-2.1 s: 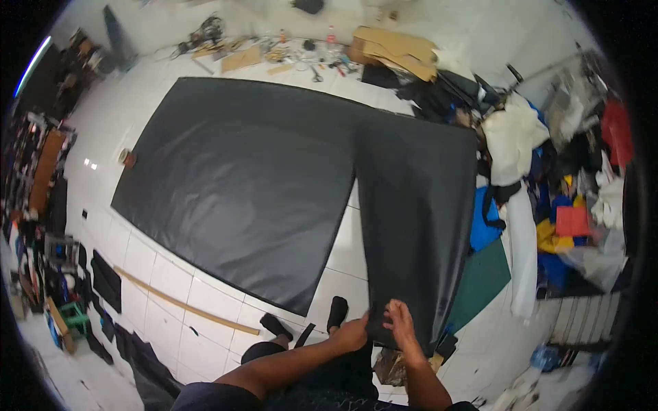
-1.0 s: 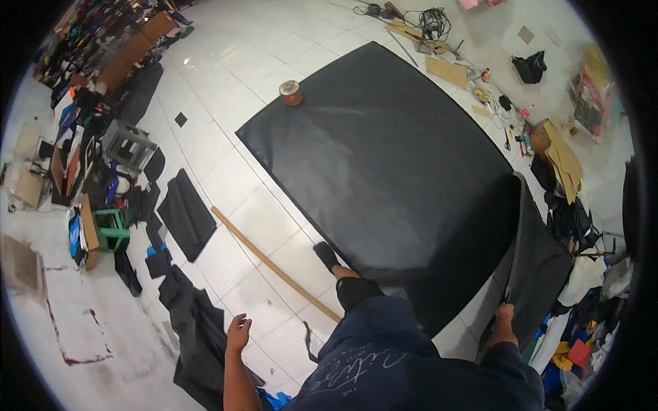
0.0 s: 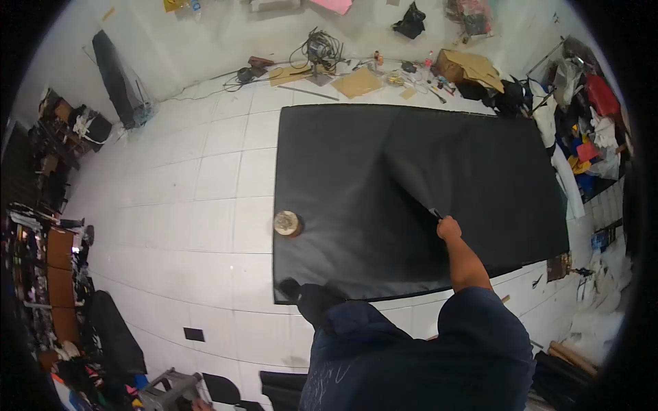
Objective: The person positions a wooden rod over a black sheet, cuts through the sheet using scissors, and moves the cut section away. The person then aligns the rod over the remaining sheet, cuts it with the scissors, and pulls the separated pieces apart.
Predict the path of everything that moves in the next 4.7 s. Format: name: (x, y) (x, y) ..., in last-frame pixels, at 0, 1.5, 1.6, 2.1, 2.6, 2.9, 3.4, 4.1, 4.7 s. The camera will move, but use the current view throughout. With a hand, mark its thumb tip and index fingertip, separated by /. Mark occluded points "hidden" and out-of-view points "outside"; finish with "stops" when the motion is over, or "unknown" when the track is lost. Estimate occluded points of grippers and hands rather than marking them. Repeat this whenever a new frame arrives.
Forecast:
large black sheet: (432, 195) (358, 168) (355, 176) (346, 191) (341, 187) (343, 173) (334, 167) (350, 173) (345, 192)
left hand: (197, 388)/(196, 388) (227, 152)/(227, 155) (245, 158)/(245, 160) (292, 159)/(288, 164) (295, 146)/(297, 146) (295, 143)/(300, 148) (291, 124)/(289, 113) (295, 122)/(295, 115) (292, 136)/(288, 133)
right hand: (440, 220)/(445, 223) (262, 238)/(266, 240) (265, 252)/(269, 253) (283, 280)/(290, 280) (287, 281)/(294, 283) (289, 286)/(294, 289) (286, 286)/(292, 292) (249, 264)/(249, 269) (232, 265)/(228, 269)

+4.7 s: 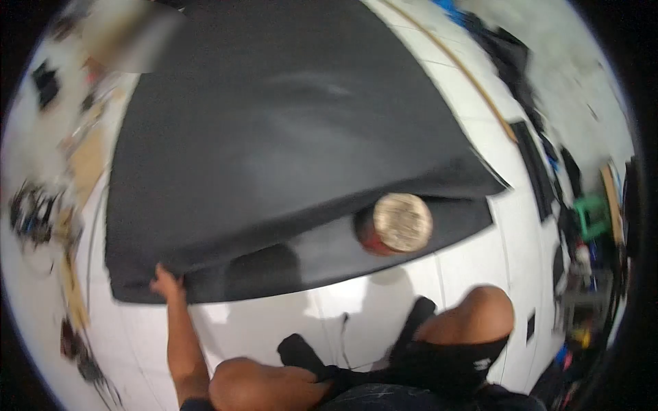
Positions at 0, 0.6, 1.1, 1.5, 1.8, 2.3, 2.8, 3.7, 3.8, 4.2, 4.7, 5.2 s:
large black sheet: (283, 128) (294, 118) (293, 129) (292, 150) (298, 152) (313, 137) (313, 141) (312, 158) (312, 166) (307, 181) (290, 177) (257, 165)
round red can weight: (396, 224) (396, 224) (393, 239) (389, 298) (386, 304) stops
left hand: (158, 262)/(153, 278) (208, 259)/(218, 266) (233, 253)/(241, 260) (237, 257)/(241, 263) (236, 258)/(239, 263) (219, 258)/(220, 261) (221, 282)/(226, 287) (225, 289)/(227, 290) (226, 289)/(228, 293) (229, 285)/(232, 292) (228, 288)/(230, 296) (130, 288)/(125, 293)
right hand: (458, 322)/(463, 326) (458, 233)/(465, 217) (402, 244)/(411, 233) (399, 300)/(404, 287) (397, 308)/(397, 293) (491, 201)/(490, 212) (487, 218)/(489, 223) (487, 223)/(488, 226) (488, 222)/(491, 224) (416, 253)/(415, 241) (410, 262)/(407, 250) (414, 271)/(410, 249)

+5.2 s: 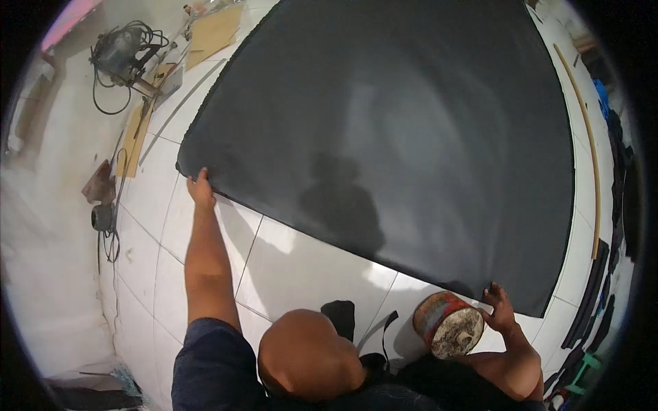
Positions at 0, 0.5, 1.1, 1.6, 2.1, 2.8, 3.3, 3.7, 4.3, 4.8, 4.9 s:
large black sheet: (391, 123) (359, 128) (423, 94) stops
round red can weight: (449, 326) (449, 326) (449, 326) (449, 326) (450, 328) (496, 264) stops
left hand: (205, 168)/(195, 169) (200, 170)/(186, 171) (277, 176)/(273, 157) (377, 255)/(393, 223) (380, 260)/(398, 224) (379, 257)/(395, 223) (453, 248)/(453, 210) unknown
right hand: (478, 313)/(487, 292) (479, 315)/(486, 293) (479, 313)/(486, 291) (482, 306)/(488, 291) (458, 350)/(467, 339) (505, 271)/(513, 273) (536, 312)/(547, 289) unknown

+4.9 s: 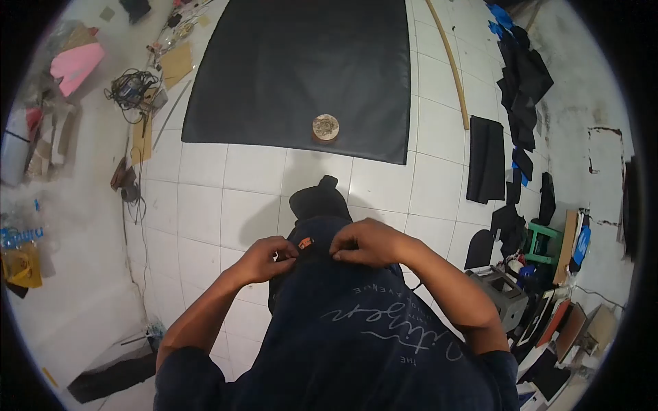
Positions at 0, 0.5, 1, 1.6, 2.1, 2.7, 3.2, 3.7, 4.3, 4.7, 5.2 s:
left hand: (294, 263)/(295, 256) (306, 217)/(305, 210) (340, 171)/(343, 163) (384, 158)/(374, 153) (457, 70)/(450, 69) (451, 29)/(443, 31) outside outside outside outside outside
right hand: (339, 253)/(335, 247) (332, 212)/(315, 213) (446, 154)/(438, 141) (512, 193)/(510, 191) (523, 159)/(519, 164) (532, 93)/(530, 95) (518, 49)/(516, 52) (515, 17)/(514, 19) outside outside outside

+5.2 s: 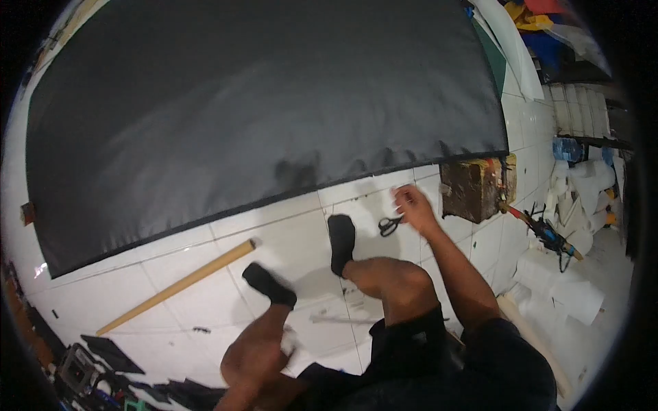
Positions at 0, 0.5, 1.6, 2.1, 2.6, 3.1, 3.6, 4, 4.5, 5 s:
large black sheet: (257, 103) (298, 93) (177, 130) (177, 130) (177, 130) (177, 130) (177, 130) (177, 130) (179, 118) (170, 120)
long tan wooden rod: (175, 289) (175, 289) (175, 289) (173, 283) (147, 246) (168, 187) (119, 115) (206, 45) (312, 37) (128, 132)
left hand: (277, 343)/(270, 327) (236, 280)/(232, 262) (192, 234)/(175, 229) (172, 272)/(166, 287) (167, 239)/(168, 244) (164, 220)/(148, 227) (171, 216)/(151, 222) (172, 218)/(152, 223) (156, 232)/(153, 239) (157, 234)/(157, 237)
right hand: (397, 201)/(398, 200) (417, 145)/(414, 148) (345, 172)/(355, 154) (346, 170)/(352, 150) (231, 227)/(212, 211) (231, 191)/(221, 174) (176, 134)/(179, 119) (262, 107)/(275, 95) (337, 130)/(346, 124) (201, 177)/(196, 155)

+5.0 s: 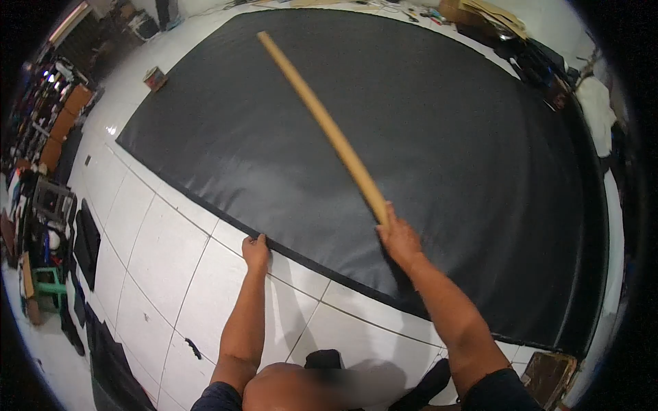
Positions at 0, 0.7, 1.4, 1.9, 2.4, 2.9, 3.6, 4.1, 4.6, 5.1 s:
large black sheet: (370, 154) (382, 155) (382, 155) (382, 155) (382, 155) (382, 155) (382, 155) (382, 155) (444, 228) (449, 226)
long tan wooden rod: (327, 123) (276, 92) (368, 114) (519, 179) (294, 173) (227, 282) (205, 276) stops
black scissors: (469, 392) (469, 392) (469, 392) (469, 392) (469, 392) (469, 392) (477, 391) (485, 387) (437, 373) (445, 356)
left hand: (263, 235)/(256, 236) (269, 229)/(248, 213) (271, 229)/(250, 213) (270, 230)/(251, 215) (277, 252)/(262, 241) (256, 298)/(243, 285) (387, 303)/(397, 285) (437, 330)/(448, 307) (449, 328)/(455, 322) (450, 327)/(456, 321)
right hand: (379, 231)/(390, 206) (352, 138)/(356, 122) (425, 224)/(438, 206) (497, 264)/(511, 260) (383, 292)/(391, 263) (378, 348)/(375, 327) (466, 395)/(464, 401) (475, 389)/(472, 393) (432, 389)/(425, 393) (438, 368)/(431, 375)

